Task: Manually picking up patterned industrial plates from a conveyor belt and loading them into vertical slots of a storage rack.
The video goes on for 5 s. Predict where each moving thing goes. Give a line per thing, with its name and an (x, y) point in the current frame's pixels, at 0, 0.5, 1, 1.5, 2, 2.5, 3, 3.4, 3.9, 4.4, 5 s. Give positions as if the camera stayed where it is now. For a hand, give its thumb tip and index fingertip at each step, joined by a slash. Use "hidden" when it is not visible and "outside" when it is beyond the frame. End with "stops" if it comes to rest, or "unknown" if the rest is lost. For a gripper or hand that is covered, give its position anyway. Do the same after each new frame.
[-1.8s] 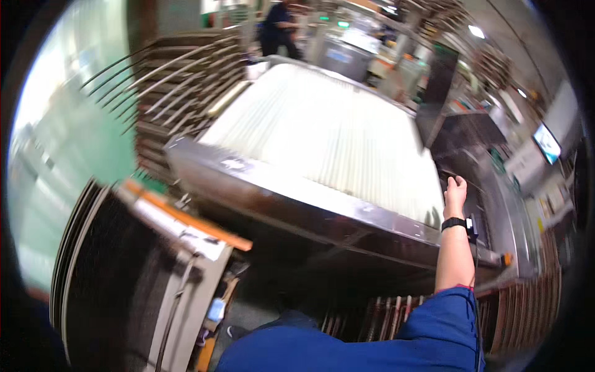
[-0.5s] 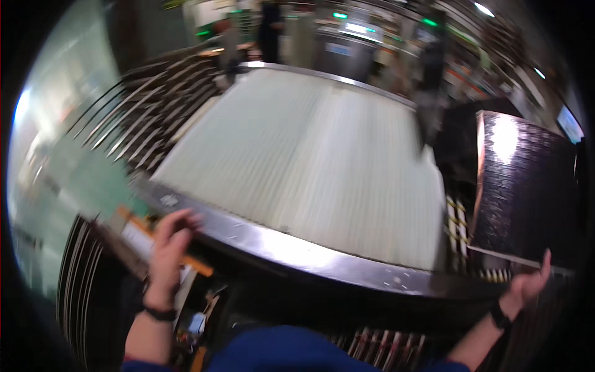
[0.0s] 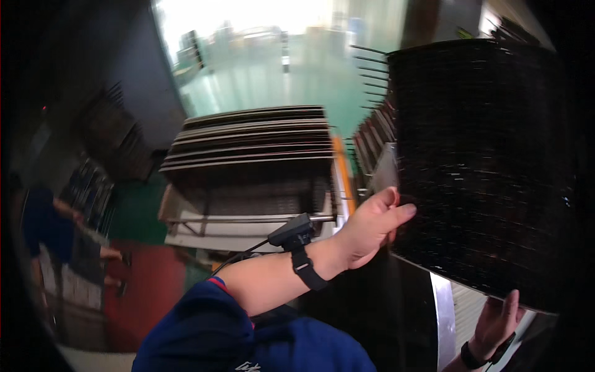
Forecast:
dark patterned plate: (479, 172) (245, 116) (252, 142) (266, 167) (293, 185) hidden hidden hidden hidden hidden hidden
pair of dark patterned plates: hidden hidden hidden hidden hidden hidden hidden (572, 190) (379, 75) (250, 82) (214, 108)
left hand: (410, 209)/(413, 196) (171, 173)/(170, 160) (169, 185)/(165, 170) (170, 183)/(167, 170) (229, 174)/(224, 162) (372, 214)/(377, 203) (381, 231)/(386, 221) (425, 191)/(423, 176) (227, 162)/(243, 155) (129, 179)/(130, 166) (136, 154)/(138, 149)
right hand: (523, 300)/(530, 279) (439, 175)/(446, 150) (340, 162)/(342, 158) (352, 172)/(354, 170) unknown

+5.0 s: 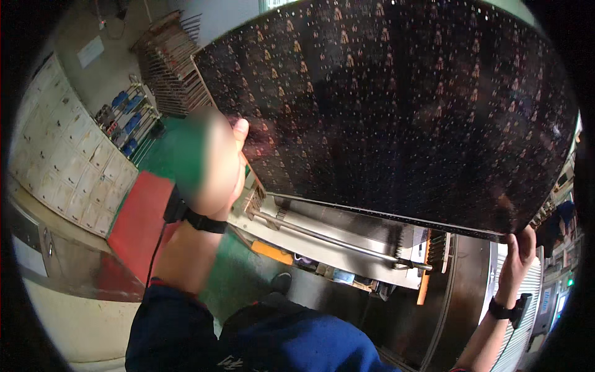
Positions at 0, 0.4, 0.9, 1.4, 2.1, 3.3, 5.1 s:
pair of dark patterned plates: (390, 112) (382, 127) (405, 146) (386, 146) (388, 169) (369, 191) hidden
left hand: (241, 119)/(243, 111) (251, 131)/(250, 120) (246, 134)/(244, 131) (263, 138)/(259, 127) (254, 146)/(251, 130) (295, 202)/(306, 163) unknown
right hand: (514, 238)/(522, 223) (485, 236)/(489, 238) (459, 227)/(464, 227) (462, 241)/(469, 239) (453, 241)/(455, 241) (443, 222)/(454, 200) unknown

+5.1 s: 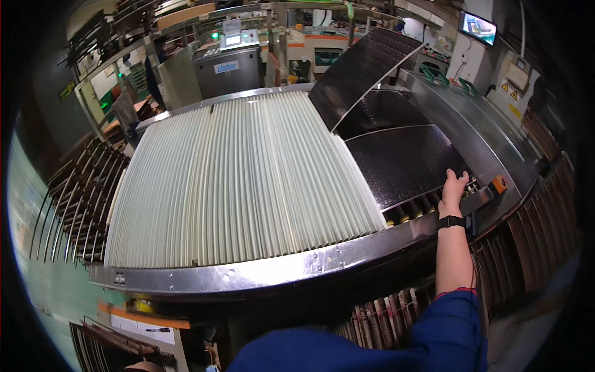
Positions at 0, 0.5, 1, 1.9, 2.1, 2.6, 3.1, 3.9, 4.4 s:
dark patterned plate: (404, 166) (414, 156) (390, 100) (217, 211) (225, 208) (221, 212) (234, 254) (166, 312) hidden
dark patterned plate: (363, 74) (363, 74) (361, 74) (358, 75) (364, 74) (221, 112) (205, 205) (95, 274) hidden
right hand: (450, 169)/(465, 171) (447, 166)/(447, 164) (480, 122)/(472, 110) (355, 98)/(364, 100) (358, 93)/(358, 96) (282, 132)/(274, 123) (273, 206)/(260, 192) (206, 198)/(187, 178) (107, 236)/(88, 226)

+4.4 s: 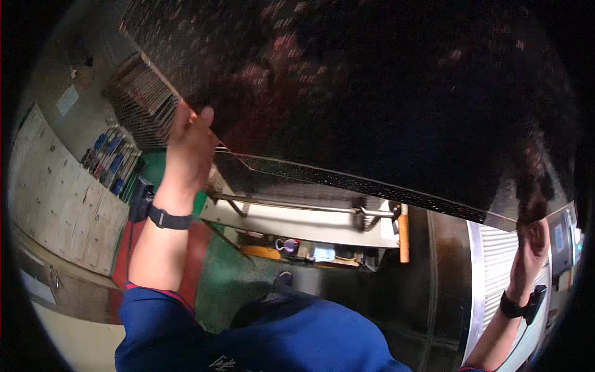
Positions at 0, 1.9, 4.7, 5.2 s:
dark patterned plate: (353, 139) (291, 183) hidden hidden
dark patterned plate: (358, 93) (295, 125) hidden hidden
left hand: (206, 109)/(206, 92) (195, 141)/(186, 131) (467, 179)/(468, 168) (504, 204)/(508, 205)
right hand: (526, 233)/(535, 213) (420, 195)/(423, 190) unknown

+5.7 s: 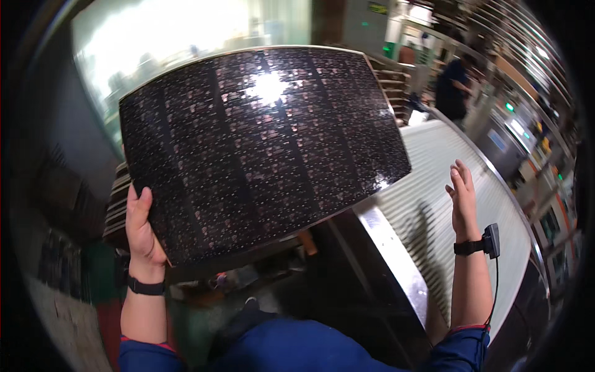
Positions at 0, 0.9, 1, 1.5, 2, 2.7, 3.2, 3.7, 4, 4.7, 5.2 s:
dark patterned plate: (265, 149) (193, 170) (196, 173) (205, 175) (202, 195) (186, 192) (187, 187) (183, 195) (187, 197) (204, 207) (204, 207)
left hand: (147, 188)/(151, 157) (123, 224)/(114, 210) (126, 225)/(117, 210) (122, 235)/(112, 225) (110, 227)/(99, 215) (112, 207)/(102, 189) (110, 201)/(103, 189) (108, 204)/(102, 193) (110, 211)/(105, 201) (157, 243)/(148, 219) (249, 234)/(249, 214)
right hand: (459, 171)/(458, 163) (320, 154)/(321, 126) (316, 156)/(318, 128) (278, 164)/(279, 153) (293, 159)/(296, 146) (278, 136)/(270, 119) (273, 137)/(269, 124) (272, 126)/(269, 120) (264, 129)/(260, 124) (275, 191)/(260, 164) (258, 216)/(265, 216)

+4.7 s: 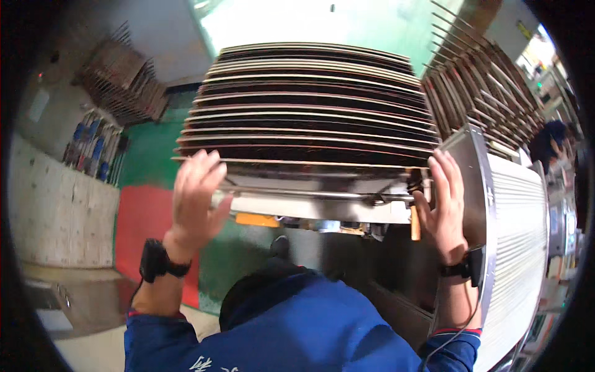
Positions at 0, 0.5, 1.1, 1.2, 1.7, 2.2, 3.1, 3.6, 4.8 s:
left hand: (231, 196)/(230, 163) (355, 216)/(363, 192) (354, 190)/(363, 174) (359, 182)/(365, 168) (363, 178)/(362, 175) (349, 165)/(342, 163) (367, 149)/(360, 143) (354, 132)/(349, 123) (489, 309)/(496, 303)
right hand: (420, 194)/(429, 161) (379, 205)/(387, 209) (370, 187)/(373, 177) (372, 186)/(377, 173) (381, 183)/(384, 179) (365, 161)/(365, 157) (494, 303)/(505, 302) (477, 328)/(485, 325) outside

